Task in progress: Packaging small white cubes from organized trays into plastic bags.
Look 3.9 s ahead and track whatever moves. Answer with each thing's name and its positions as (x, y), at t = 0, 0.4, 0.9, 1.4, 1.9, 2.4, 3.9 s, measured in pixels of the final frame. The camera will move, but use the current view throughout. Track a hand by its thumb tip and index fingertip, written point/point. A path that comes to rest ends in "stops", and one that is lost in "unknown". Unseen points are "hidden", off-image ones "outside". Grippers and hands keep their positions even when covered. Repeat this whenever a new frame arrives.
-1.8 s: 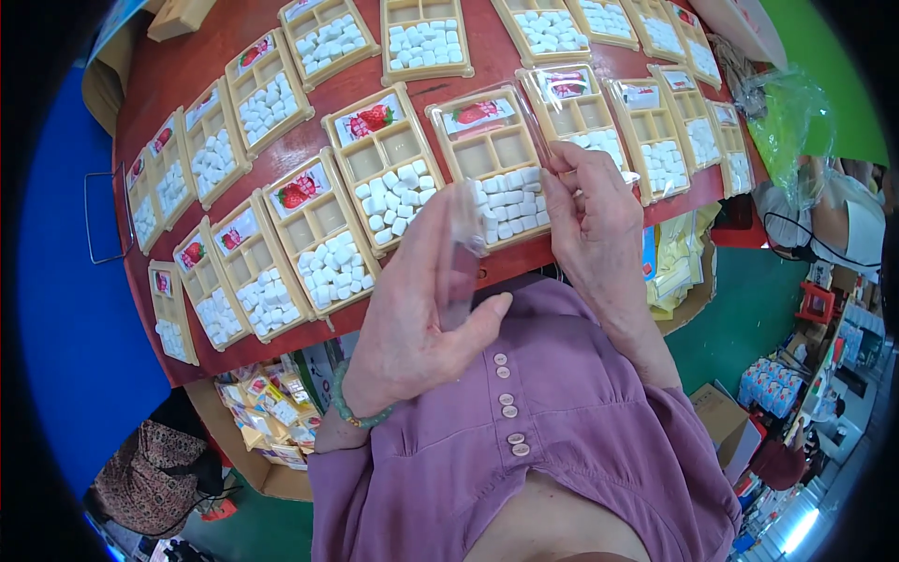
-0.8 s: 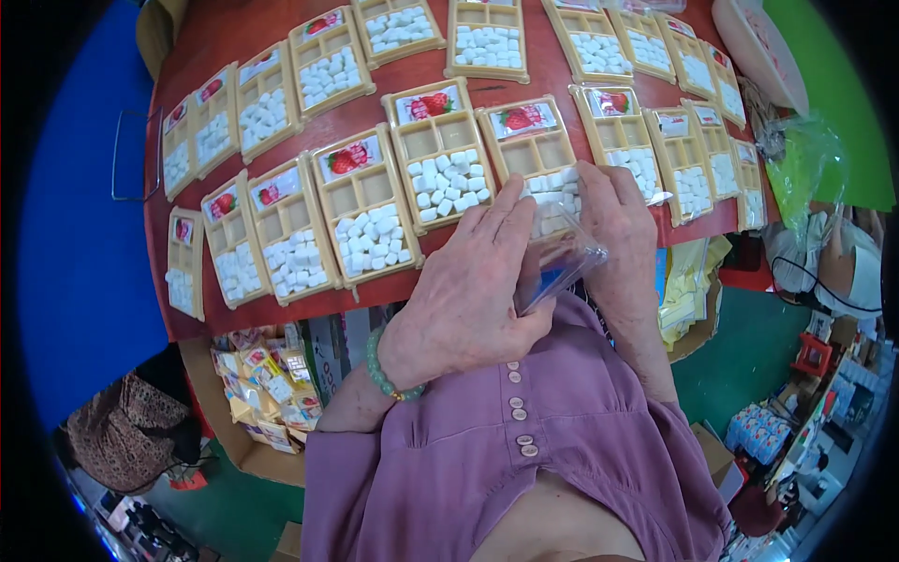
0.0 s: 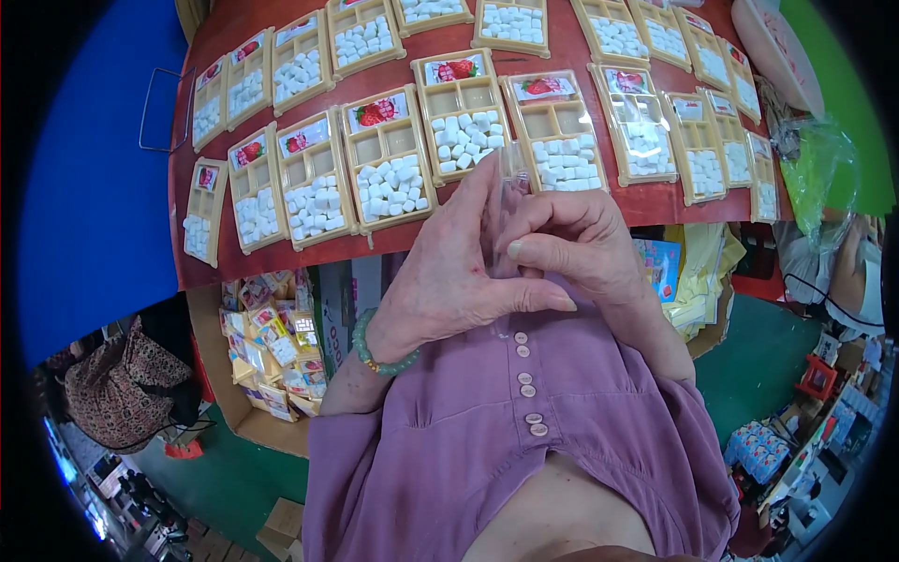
clear plastic lid: hidden hidden hidden hidden (531, 217) (512, 217) (442, 132)
thin stack of clear plastic lids: (506, 225) (503, 204) (488, 187) (525, 215) (486, 248) (411, 252) (371, 180)
left hand: (563, 309)/(511, 157) (559, 307)/(530, 156) (546, 270)/(528, 172) (568, 310)/(517, 157) (533, 232)/(492, 151) (463, 217)/(438, 170) (384, 138)/(371, 103)
right hand: (518, 247)/(507, 252) (515, 222)/(503, 229) (508, 199)/(487, 192) (539, 248)/(530, 252) (578, 222)/(551, 219) (567, 221)/(557, 230) (776, 97)/(784, 91)

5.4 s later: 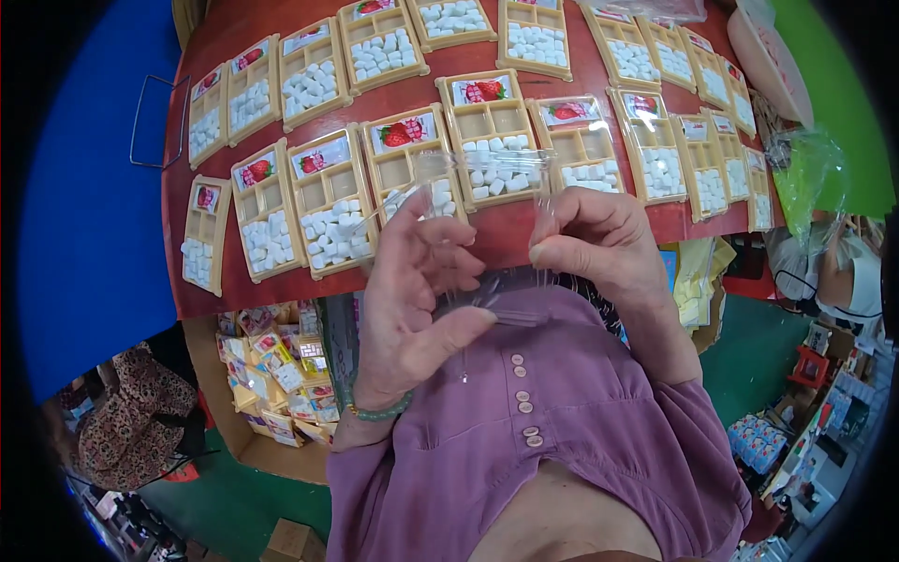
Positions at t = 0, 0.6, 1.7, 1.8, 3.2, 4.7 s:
clear plastic lid: (489, 232) (555, 168) (494, 138) (493, 138) (506, 146) (506, 146)
clear plastic lid: hidden hidden hidden hidden (408, 229) (409, 175)
thin stack of clear plastic lids: (442, 274) (401, 257) (433, 234) (432, 233) (404, 241) (384, 250)
left hand: (491, 308)/(424, 189) (454, 290)/(413, 178) (492, 272)/(423, 169) (494, 274)/(424, 168) (488, 287)/(384, 179) (407, 277)/(350, 187)
right hand: (537, 262)/(542, 251) (540, 188)/(542, 145) (524, 114)/(533, 95) (524, 112)/(534, 96) (440, 274)/(433, 246) (436, 138)/(437, 109)

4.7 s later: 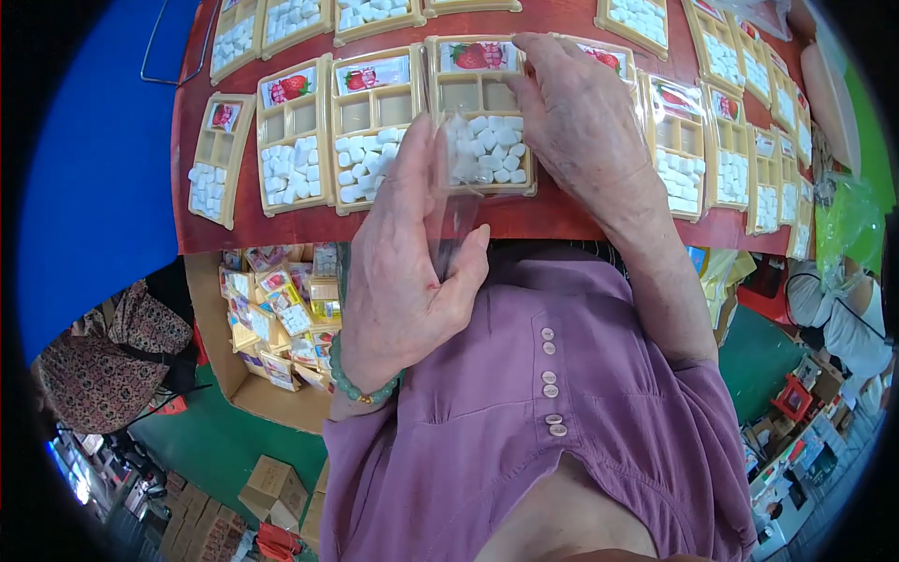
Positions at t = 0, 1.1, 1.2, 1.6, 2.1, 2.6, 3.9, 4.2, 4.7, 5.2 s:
clear plastic lid: (482, 115) (485, 113) (484, 117) (485, 111) (499, 130) stops
thin stack of clear plastic lids: (452, 197) (437, 219) (423, 222) (404, 220) (379, 242) (367, 167) (372, 140) (373, 137) (380, 135) (375, 123)
left hand: (471, 231)/(423, 115) (452, 243)/(420, 136) (446, 246)/(402, 138) (387, 229)/(399, 145) (411, 232)/(417, 226) (335, 212)/(287, 167) (361, 218)/(321, 183) (428, 220)/(347, 170) (441, 208)/(370, 162) (429, 208)/(383, 158)
right hand: (521, 82)/(526, 51) (506, 194)/(480, 132) (498, 204)/(479, 140) (487, 213)/(457, 154) (488, 253)/(459, 198) (445, 104)/(384, 88) (449, 137)/(404, 99) (446, 121)/(419, 94) (406, 90)/(419, 51) (409, 96)/(398, 55)

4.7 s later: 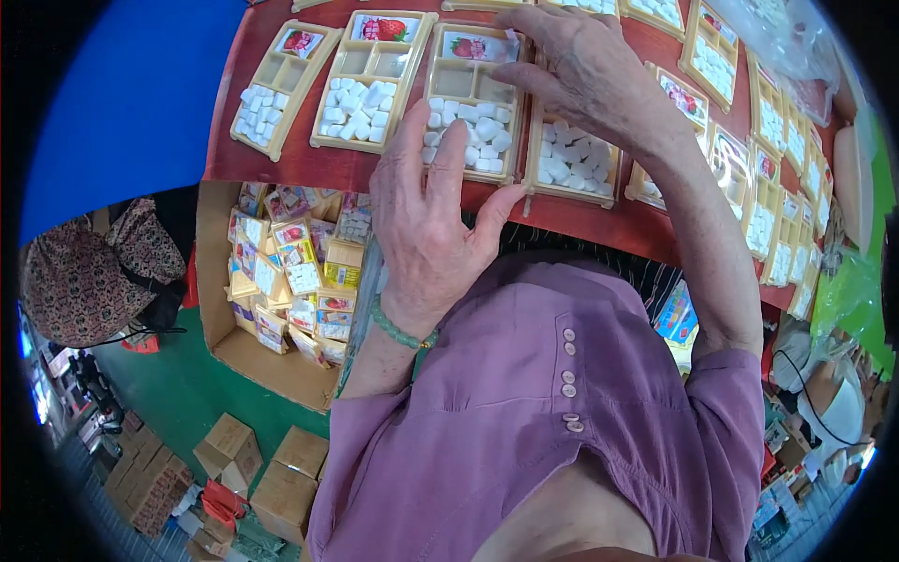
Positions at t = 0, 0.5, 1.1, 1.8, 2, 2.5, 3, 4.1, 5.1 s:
left hand: (508, 190)/(458, 124) (496, 187)/(468, 126) (503, 185)/(471, 128) (520, 215)/(472, 159) (518, 220)/(472, 165) (514, 221)/(466, 162) (521, 230)/(476, 170) outside outside
right hand: (510, 68)/(528, 38) (505, 76)/(505, 35) (510, 9)/outside outside outside outside unknown

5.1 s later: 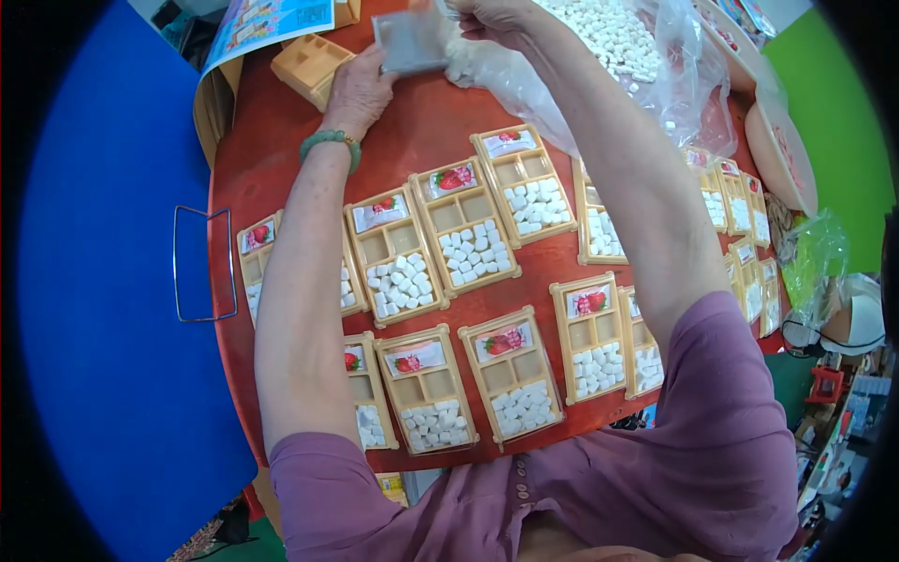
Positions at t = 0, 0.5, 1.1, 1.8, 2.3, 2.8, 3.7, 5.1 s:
thick stack of clear plastic lids: (413, 39) (400, 30) (689, 219) (625, 317) (633, 407) (499, 501) (502, 491) (377, 510)
clear plastic lid: hidden hidden hidden hidden hidden hidden (527, 438) (430, 460)
left hand: (396, 69)/(390, 59) (387, 28)/(422, 22) (694, 210)/(691, 193) (623, 272)/(650, 288) (597, 416)/(611, 362) (558, 537)/(480, 472) (487, 505)/(457, 470) (435, 548)/(379, 459)
right hand: (445, 4)/(452, 15) (440, 75)/(457, 83) (745, 301)/(729, 286) (776, 217)/(777, 216) (728, 390)/(708, 358) (551, 513)/(550, 510) (590, 474)/(598, 469) (478, 469)/(485, 460)

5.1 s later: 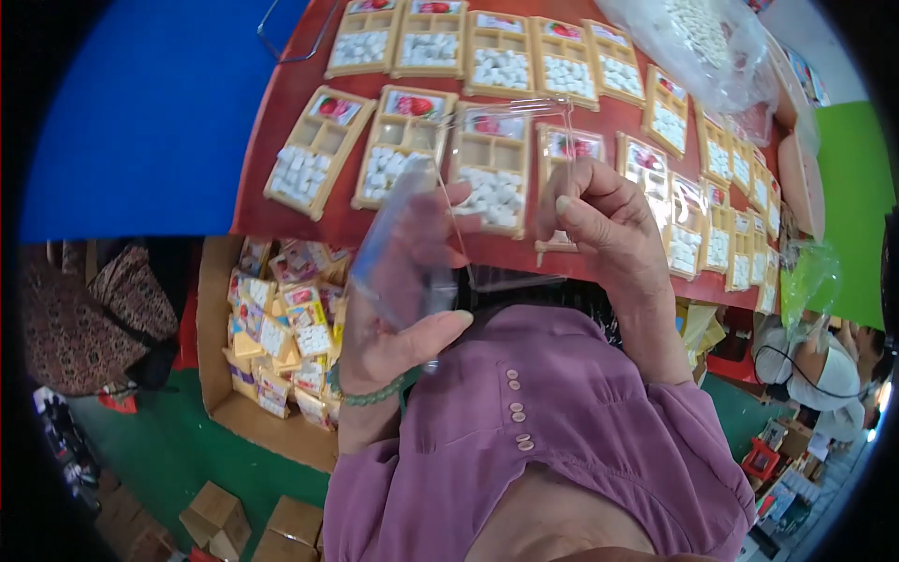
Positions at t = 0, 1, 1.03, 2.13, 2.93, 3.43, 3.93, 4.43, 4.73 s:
thick stack of clear plastic lids: (405, 253) (323, 258) (325, 255) (313, 241) (341, 241) (380, 236) (394, 237) (398, 242) (408, 239)
clear plastic lid: (508, 190) (397, 157) (397, 156) (392, 151) (403, 142) stops
left hand: (471, 329)/(434, 189) (377, 291)/(316, 204) (377, 289)/(317, 201) (353, 286)/(330, 191) (370, 296)/(347, 193) (376, 276)/(355, 177) (384, 280)/(367, 178) (382, 289)/(365, 190) (378, 279)/(372, 188)
right hand: (571, 199)/(568, 207) (423, 129)/(450, 104) (422, 128)/(449, 105) (418, 112)/(430, 124) (415, 139)/(443, 127) (432, 140)/(448, 119) (430, 143)/(444, 132) (429, 158)/(419, 130) (426, 160)/(405, 120)

